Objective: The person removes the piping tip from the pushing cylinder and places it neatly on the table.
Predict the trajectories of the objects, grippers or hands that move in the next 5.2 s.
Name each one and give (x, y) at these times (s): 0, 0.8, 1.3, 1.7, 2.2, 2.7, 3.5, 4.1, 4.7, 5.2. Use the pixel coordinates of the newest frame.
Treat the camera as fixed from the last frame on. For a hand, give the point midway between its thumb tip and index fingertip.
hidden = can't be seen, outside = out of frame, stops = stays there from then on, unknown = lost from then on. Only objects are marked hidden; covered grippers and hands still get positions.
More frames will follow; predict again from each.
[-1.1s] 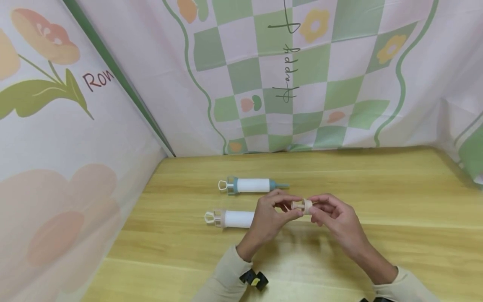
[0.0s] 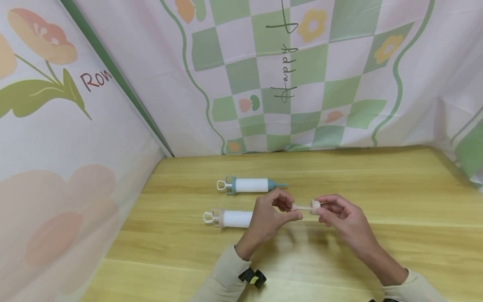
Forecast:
beige piping tip: (301, 207) (305, 207) (310, 204) (315, 204) (324, 207) (331, 218) (330, 223) stops
beige screw ring: (315, 207) (330, 205) (340, 205) (346, 206) (359, 210) (360, 214) (363, 223) stops
left hand: (307, 210) (309, 213) (313, 210) (317, 210) (326, 213) (333, 222) (332, 227) stops
right hand: (327, 206) (342, 204) (351, 204) (356, 204) (368, 205) (370, 213) (368, 222) (368, 223) (370, 222) (375, 221)

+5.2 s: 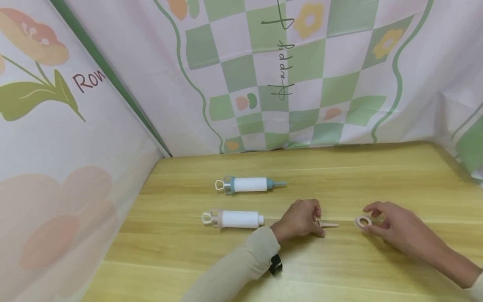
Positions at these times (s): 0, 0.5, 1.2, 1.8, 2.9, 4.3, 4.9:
left hand: (332, 227) (331, 226) (330, 223) (319, 210) (266, 191) (231, 166) (225, 178)
right hand: (374, 220) (375, 222) (376, 217) (376, 207) (352, 190) (330, 180) (317, 177)

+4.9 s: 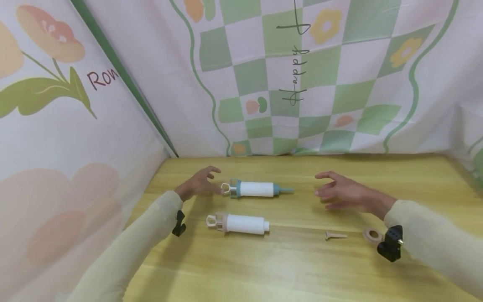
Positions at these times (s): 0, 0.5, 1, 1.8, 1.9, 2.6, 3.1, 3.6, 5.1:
blue piping tip with screw ring: (281, 190) (281, 190) (281, 190) (281, 190) (281, 190) (281, 190) (280, 191) (280, 191) (287, 183)
left hand: (232, 181) (232, 182) (236, 183) (245, 186) (245, 186) (249, 188) (250, 190) (249, 190) (252, 182)
right hand: (326, 184) (314, 184) (304, 185) (295, 187) (294, 187) (290, 188) (288, 189) (287, 189) (295, 181)

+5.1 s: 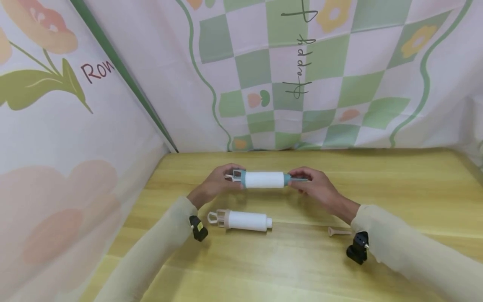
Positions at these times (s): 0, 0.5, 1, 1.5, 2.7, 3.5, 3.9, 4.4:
white piping cylinder with blue plunger end: (262, 180) (266, 180) (273, 180) (280, 182) (293, 198) stops
blue piping tip with screw ring: (291, 180) (296, 180) (304, 180) (313, 182) (328, 201) stops
left hand: (254, 179) (258, 180) (263, 178) (269, 182) (284, 195) stops
right hand: (298, 177) (304, 178) (313, 179) (322, 181) (342, 190) (336, 195) stops

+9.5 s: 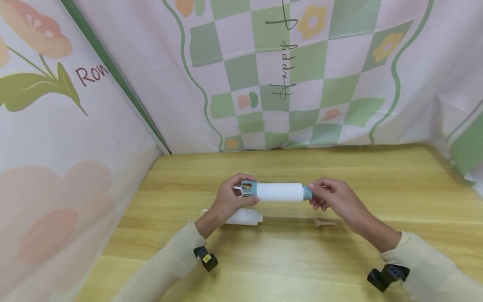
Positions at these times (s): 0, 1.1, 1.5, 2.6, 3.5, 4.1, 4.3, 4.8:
white piping cylinder with blue plunger end: (276, 192) (274, 189) (274, 189) (274, 191) (271, 190) (270, 189) (269, 188) (264, 185)
blue piping tip with screw ring: (308, 193) (309, 188) (309, 190) (307, 192) (309, 187) (315, 184) (317, 184) (324, 180)
left hand: (267, 190) (265, 188) (264, 189) (264, 190) (261, 189) (261, 188) (260, 188) (255, 187)
right hand: (318, 188) (321, 181) (323, 179) (317, 188) (320, 187) (325, 184) (328, 184) (333, 181)

